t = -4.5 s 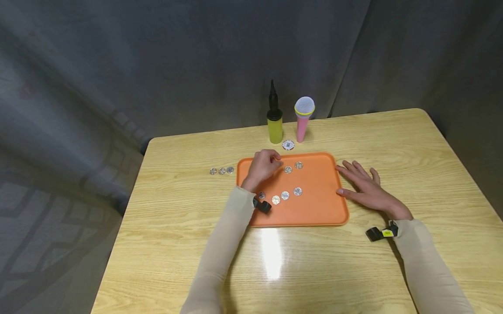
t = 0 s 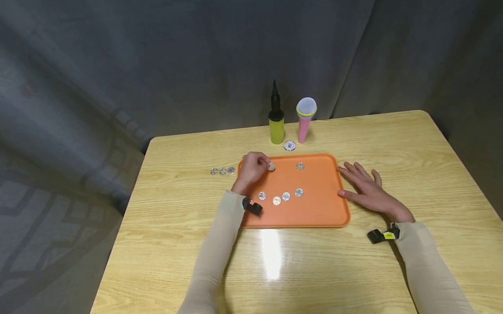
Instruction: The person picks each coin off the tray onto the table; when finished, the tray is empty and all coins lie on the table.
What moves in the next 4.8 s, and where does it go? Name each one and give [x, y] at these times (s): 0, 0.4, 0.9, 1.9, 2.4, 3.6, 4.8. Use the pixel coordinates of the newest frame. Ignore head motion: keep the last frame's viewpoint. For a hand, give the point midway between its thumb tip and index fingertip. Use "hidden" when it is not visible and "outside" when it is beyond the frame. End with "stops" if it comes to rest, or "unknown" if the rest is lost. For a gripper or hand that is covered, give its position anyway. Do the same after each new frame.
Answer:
silver coin: [271, 167] [263, 166] [253, 166] [236, 166] [225, 166] [204, 171] [205, 171]
left hand: [271, 164] [263, 164] [252, 164] [234, 165] [223, 166] [202, 170] [207, 169]

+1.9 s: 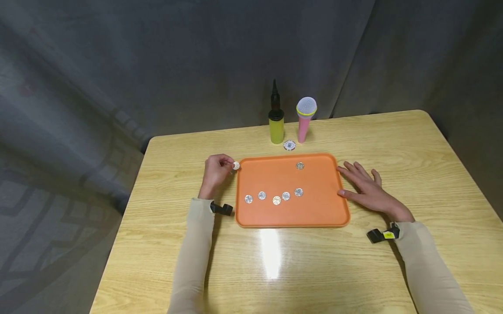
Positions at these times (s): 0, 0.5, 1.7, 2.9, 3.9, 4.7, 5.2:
silver coin: [236, 166] [225, 166] [204, 171] [205, 170] hidden hidden [205, 171]
left hand: [234, 164] [223, 165] [202, 170] [206, 169] [209, 162] [230, 158] [247, 156]

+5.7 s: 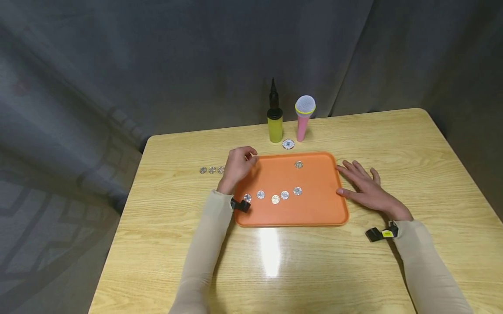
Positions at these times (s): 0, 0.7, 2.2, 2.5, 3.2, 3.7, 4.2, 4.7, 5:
left hand: [260, 156] [280, 158] [301, 163] [303, 164] [303, 164] [303, 165] [303, 164] [302, 163] [299, 162]

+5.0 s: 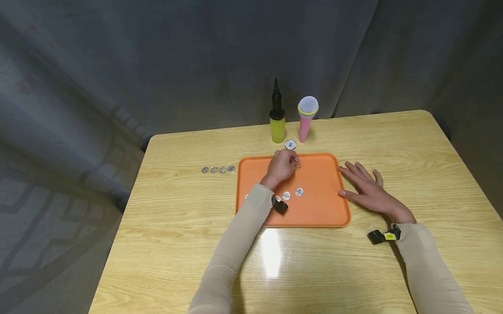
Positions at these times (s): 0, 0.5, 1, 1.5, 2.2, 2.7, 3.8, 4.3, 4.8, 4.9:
silver coin: [298, 165] [289, 165] [279, 165] [269, 163] [252, 163] [238, 163] [207, 166] [197, 168] [194, 169] [194, 169]
left hand: [301, 163] [293, 162] [282, 161] [271, 160] [252, 159] [237, 161] [205, 164] [195, 165] stops

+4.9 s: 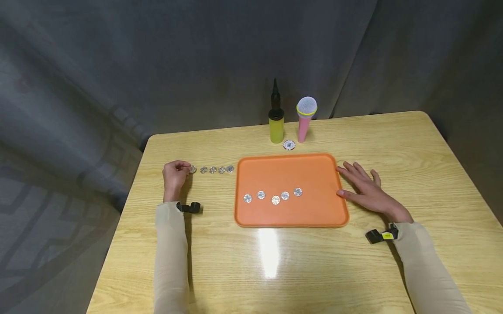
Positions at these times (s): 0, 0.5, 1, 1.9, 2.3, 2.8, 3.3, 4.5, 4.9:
left hand: [192, 167] [192, 168] [196, 169] [194, 163] [203, 163] [216, 168] [232, 182] [252, 199] [251, 200]

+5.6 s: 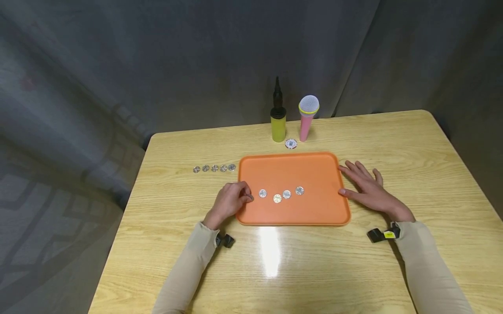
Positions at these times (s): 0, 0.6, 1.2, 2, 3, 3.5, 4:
silver coin: [250, 198] [245, 193] [234, 186] [231, 179] stops
left hand: [254, 199] [247, 192] [233, 185] [229, 178] [233, 177] stops

